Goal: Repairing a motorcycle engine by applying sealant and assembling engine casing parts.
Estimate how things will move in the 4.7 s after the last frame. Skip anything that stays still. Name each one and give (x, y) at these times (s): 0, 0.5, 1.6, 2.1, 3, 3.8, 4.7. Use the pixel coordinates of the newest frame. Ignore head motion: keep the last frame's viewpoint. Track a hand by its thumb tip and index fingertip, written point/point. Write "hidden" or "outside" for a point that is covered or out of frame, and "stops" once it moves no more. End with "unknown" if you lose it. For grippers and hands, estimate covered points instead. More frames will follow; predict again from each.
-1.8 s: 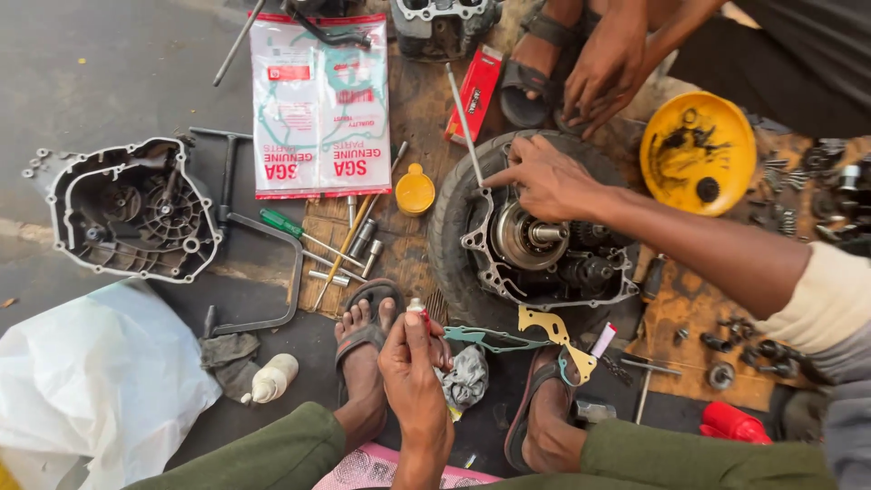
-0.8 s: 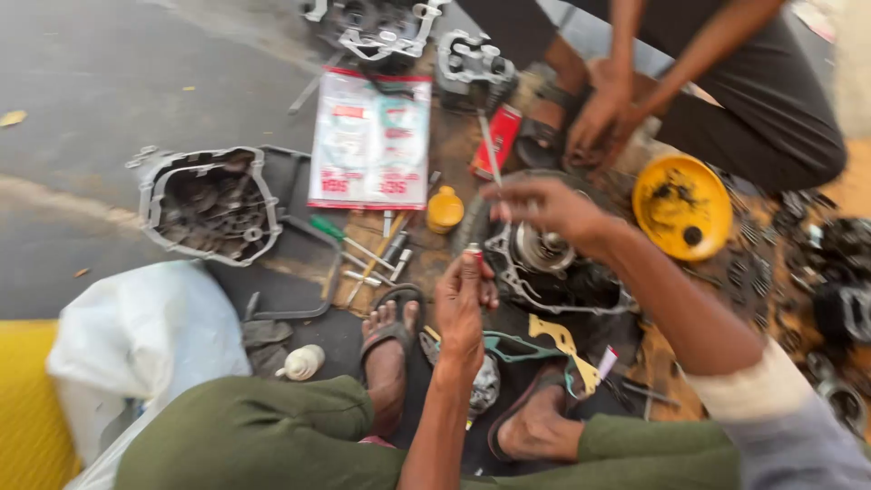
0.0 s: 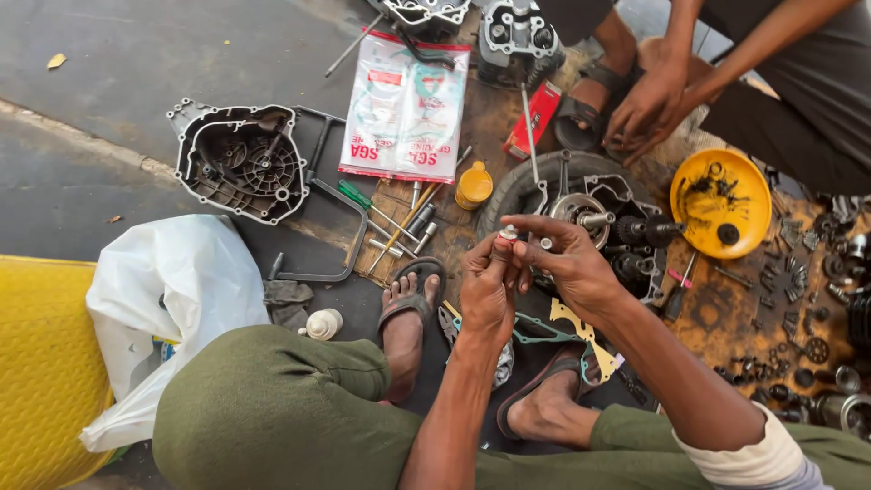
small red sealant tube: (506, 240) (492, 234) stops
left hand: (500, 237)/(522, 252) (481, 221)/(506, 241) (473, 218)/(499, 236) stops
right hand: (519, 247)/(503, 225) (559, 175)/(536, 157) (589, 187)/(557, 172) (585, 196)/(557, 178) (583, 196)/(548, 180) (601, 181)/(563, 166) (561, 232)/(549, 195)

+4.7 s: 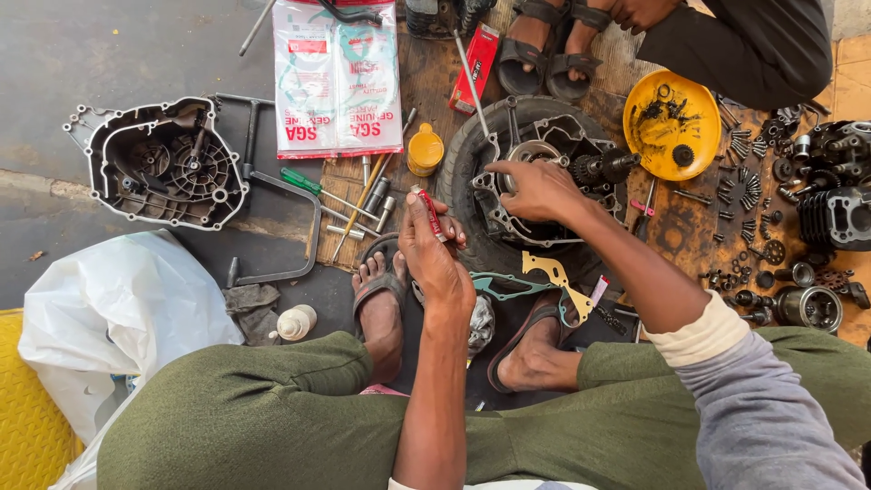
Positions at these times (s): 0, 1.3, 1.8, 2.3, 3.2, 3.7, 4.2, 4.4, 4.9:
small red sealant tube: (430, 215) (465, 216) (502, 212) (506, 224) (534, 224) (653, 302) (678, 355) stops
yellow and green crankcase gasket: (533, 286) (533, 286) (533, 286) (533, 286) (533, 286) (533, 286) (533, 286) (542, 280) (583, 279)
crumpled grey rag: (482, 323) (482, 323) (482, 323) (482, 323) (482, 323) (482, 323) (482, 309) (482, 312) (499, 317)
left hand: (406, 200)/(439, 212) (447, 201)/(479, 211) (516, 213)/(528, 219) (528, 221)/(536, 237) (536, 229)/(537, 219) (486, 304)/(483, 284) (460, 262)/(446, 241) (467, 285)/(459, 264) (505, 284)/(504, 277)
right hand: (506, 199)/(489, 164) (505, 193)/(492, 148) (533, 198)/(535, 160) (552, 209)/(551, 169) (555, 222)/(571, 187) (645, 289)/(647, 264) (465, 341)/(466, 333) (459, 338)/(456, 332) (475, 352)/(458, 331)

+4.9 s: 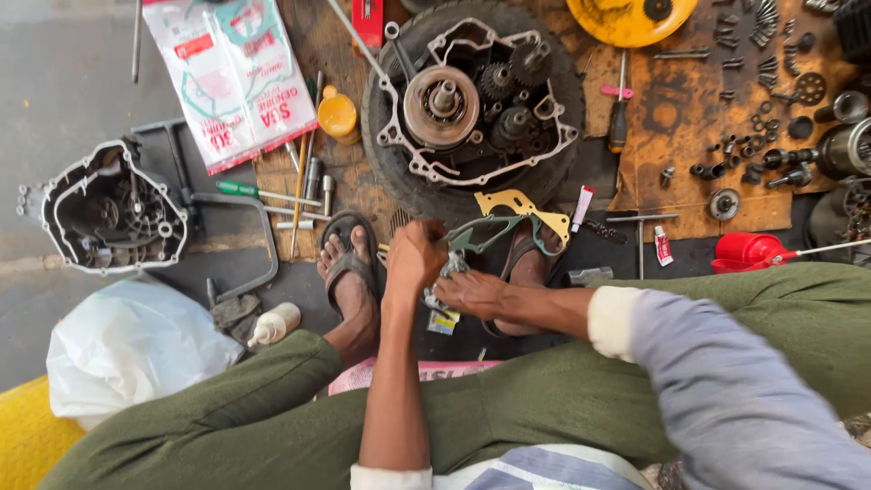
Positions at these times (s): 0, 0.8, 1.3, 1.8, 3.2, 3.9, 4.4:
yellow and green crankcase gasket: (501, 223) (512, 232) (433, 271) outside (534, 210) (536, 215) (482, 201)
crumpled grey rag: (448, 278) (445, 295) stops
left hand: (442, 244)/(443, 235) (450, 247)/(445, 236) (331, 294)/(324, 269) (227, 187)/(210, 174) (320, 105)/(317, 85) (388, 194)/(382, 175) (373, 198)/(366, 178)
right hand: (457, 307)/(435, 291) (581, 232)/(580, 226) (584, 307)/(581, 289) (677, 132)/(661, 115) (806, 106)/(790, 89) (740, 128)/(759, 90) (650, 89)/(642, 63)

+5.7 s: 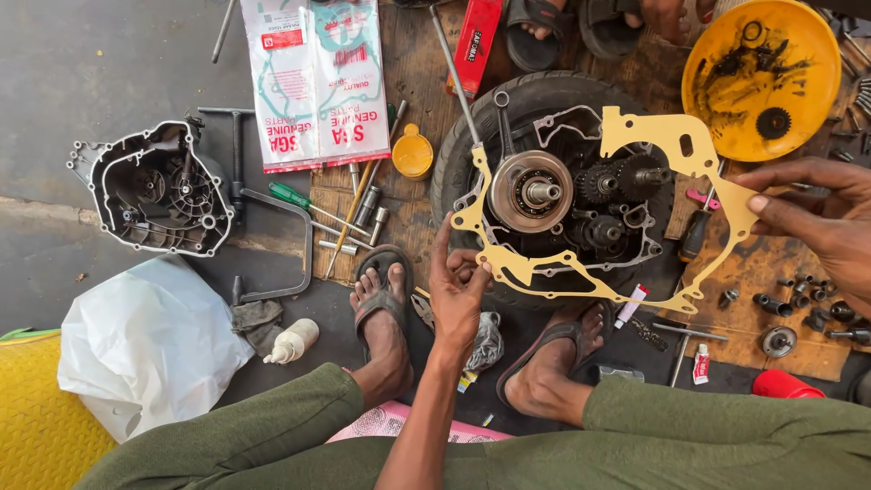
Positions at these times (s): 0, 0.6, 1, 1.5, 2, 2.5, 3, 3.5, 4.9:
yellow and green crankcase gasket: (572, 261) (570, 252) (570, 238) (564, 242) (559, 237) (561, 237) (557, 236) (562, 234) (566, 231)
left hand: (487, 266)/(447, 218) (487, 260)/(454, 213) (481, 239)/(456, 204) (488, 222)/(459, 200) (489, 223)/(459, 199) (499, 232)/(459, 200) (533, 260)/(519, 238) (558, 298)/(586, 261) (565, 115)/(560, 108)
right hand: (756, 201)/(745, 186) (758, 189)/(749, 169) (748, 184)/(742, 165) (744, 187)/(731, 172) (727, 189)/(719, 167) (720, 163)/(714, 144) (704, 154)/(694, 135) (681, 151)/(672, 139) (668, 199)/(672, 199)

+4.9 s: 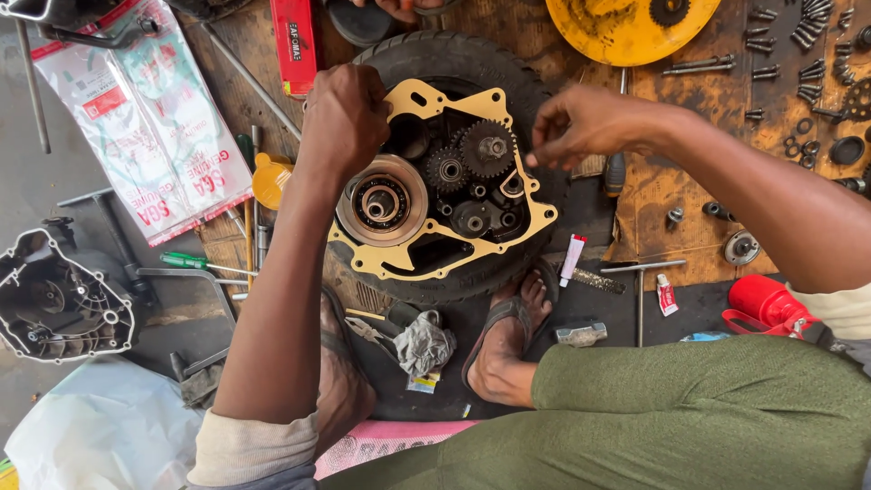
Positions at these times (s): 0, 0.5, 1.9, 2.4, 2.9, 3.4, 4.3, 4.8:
left hand: (383, 106)/(374, 100) (385, 104)/(373, 93) (372, 108)/(380, 104) (371, 108)/(377, 105) (368, 108)/(375, 106) (369, 109)/(365, 108) (346, 105)/(353, 97) (348, 110)/(364, 104)
right hand: (534, 156)/(543, 152) (538, 183)/(539, 174) (564, 218)/(567, 214) (562, 212)/(566, 213) (554, 215)/(562, 209) (544, 214)/(546, 198) (495, 99)/(495, 96) (489, 124)/(491, 98)

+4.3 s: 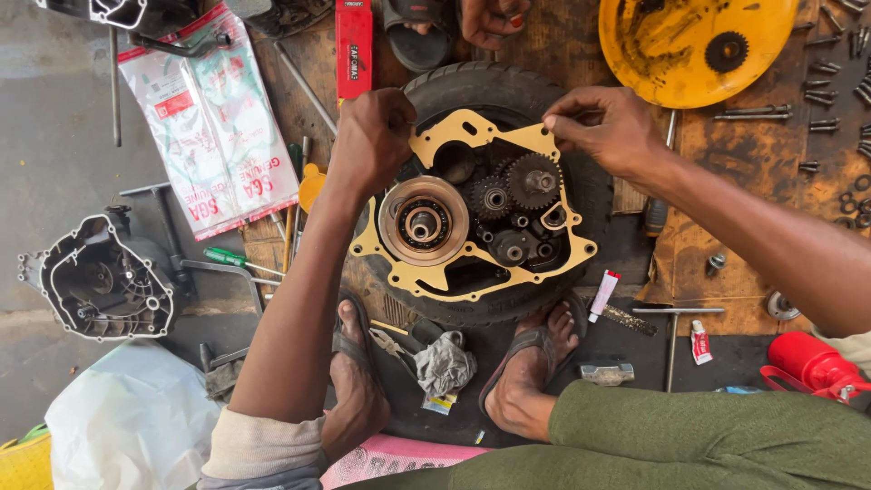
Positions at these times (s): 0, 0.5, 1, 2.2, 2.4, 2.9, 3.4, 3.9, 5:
left hand: (400, 123)/(407, 115) (401, 128)/(417, 123) (418, 134)/(418, 112) (409, 254)/(367, 255) (483, 298)/(448, 297) (574, 304)/(589, 258) (572, 327)/(578, 276) (522, 349)/(529, 293) (473, 331)/(465, 292)
right hand: (547, 127)/(547, 123) (537, 150)/(542, 125) (545, 148)/(545, 123) (572, 214)/(560, 145) (575, 219)/(558, 151) (604, 246)/(590, 228) (610, 245)/(617, 227) (569, 280)/(549, 263) (507, 316)/(472, 249)

